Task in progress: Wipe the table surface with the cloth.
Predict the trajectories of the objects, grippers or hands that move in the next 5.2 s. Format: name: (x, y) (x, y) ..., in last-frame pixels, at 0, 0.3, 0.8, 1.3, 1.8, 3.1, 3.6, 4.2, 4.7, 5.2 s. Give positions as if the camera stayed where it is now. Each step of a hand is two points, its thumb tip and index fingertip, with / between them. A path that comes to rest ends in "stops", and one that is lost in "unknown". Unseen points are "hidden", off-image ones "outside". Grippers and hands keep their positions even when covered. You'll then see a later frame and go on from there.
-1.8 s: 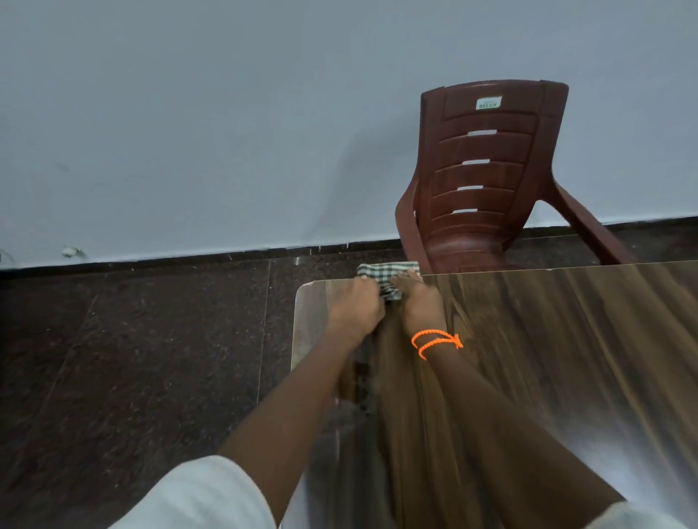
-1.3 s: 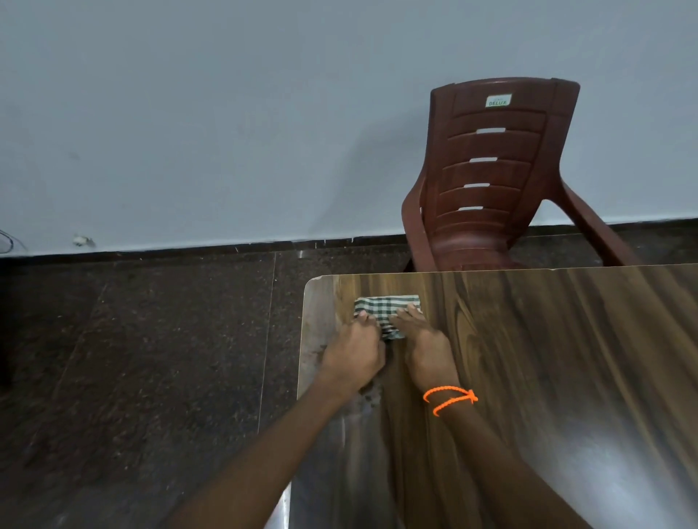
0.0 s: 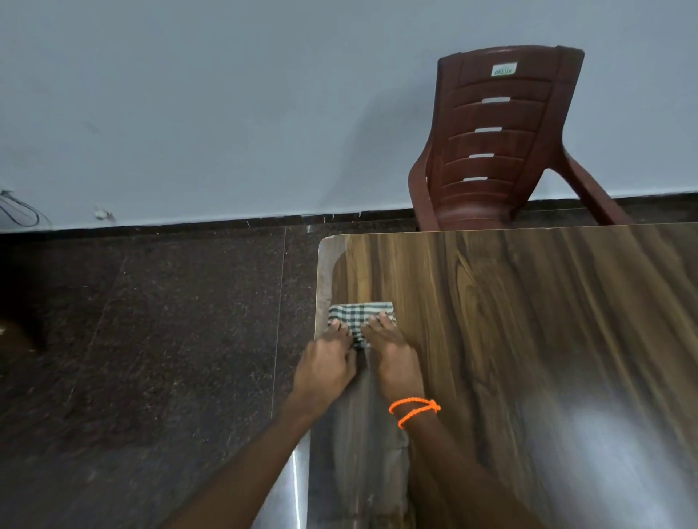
green and white checked cloth: (361, 321) (392, 338) (365, 379) (373, 377) (403, 460) outside outside outside outside outside
left hand: (346, 350)/(349, 342) (382, 366)/(382, 361) (344, 417)/(353, 405) (353, 413)/(360, 400) (388, 513)/(393, 474) outside outside outside outside outside
right hand: (377, 347)/(362, 330) (415, 365)/(398, 343) (381, 409)/(367, 388) (392, 415)/(375, 387) (431, 506)/(408, 467) outside outside outside outside outside

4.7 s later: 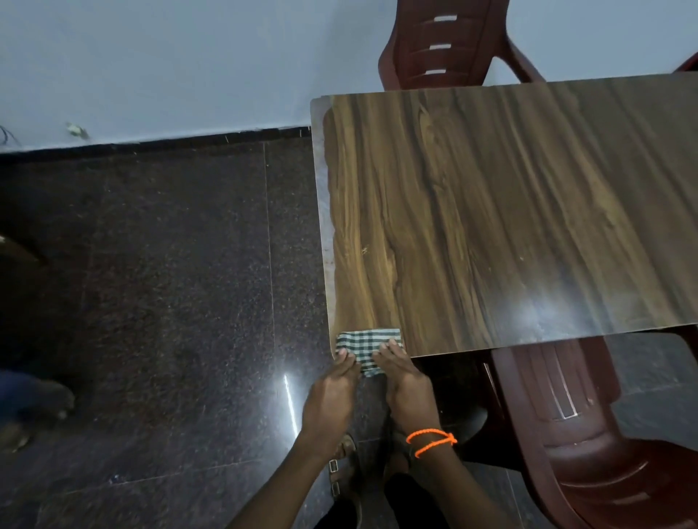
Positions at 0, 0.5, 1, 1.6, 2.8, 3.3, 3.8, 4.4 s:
green and white checked cloth: (368, 348) (338, 314) (342, 280) (355, 251) (333, 224) (333, 178) (352, 168) (343, 164)
left hand: (350, 387)/(362, 366) (326, 336)/(327, 343) (331, 295)/(339, 283) (345, 275)/(351, 264) (323, 249)/(333, 238) (322, 188)/(330, 189) (342, 188)/(348, 183) (332, 189)/(340, 177)
right hand: (394, 372)/(376, 353) (352, 338)/(339, 325) (358, 296)/(348, 287) (374, 276)/(360, 257) (344, 240)/(337, 230) (341, 197)/(335, 186) (363, 182)/(356, 174) (353, 185)/(346, 169)

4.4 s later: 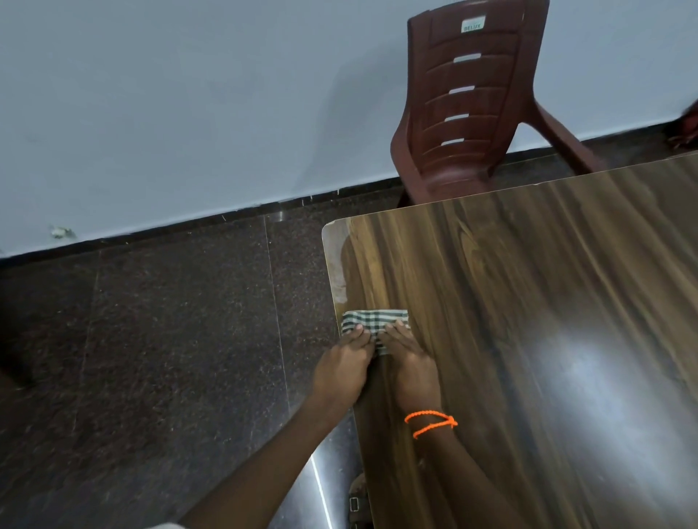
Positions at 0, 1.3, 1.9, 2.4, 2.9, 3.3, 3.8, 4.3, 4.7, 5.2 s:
green and white checked cloth: (375, 327) (344, 266) (348, 218) (334, 244) (349, 306) (368, 369) (418, 489) outside outside outside
left hand: (365, 366)/(374, 348) (340, 287)/(341, 289) (333, 231)/(338, 234) (321, 262)/(323, 269) (340, 323)/(338, 328) (356, 388)/(357, 387) (404, 517)/(406, 512) outside outside outside
right hand: (392, 356)/(380, 336) (366, 285)/(350, 271) (362, 231)/(353, 224) (355, 262)/(336, 249) (369, 328)/(354, 312) (389, 395)/(375, 376) (443, 524)/(423, 495) outside outside outside

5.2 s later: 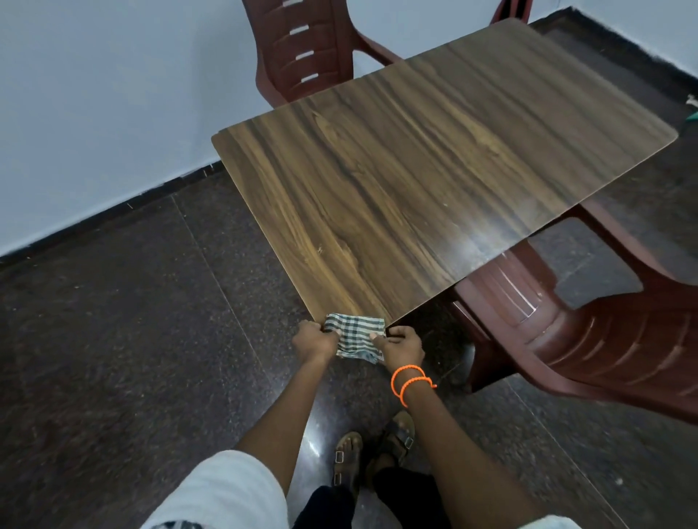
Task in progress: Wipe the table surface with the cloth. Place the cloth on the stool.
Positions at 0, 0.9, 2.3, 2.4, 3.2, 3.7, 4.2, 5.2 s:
green and white checked cloth: (356, 337) (539, 347) outside outside outside outside outside (541, 56)
left hand: (341, 330)/(323, 333) (520, 331)/(502, 318) outside outside outside outside outside (536, 59)/(538, 60)
right hand: (368, 336)/(387, 335) (562, 362)/(578, 361) outside outside outside outside outside (546, 56)/(546, 52)

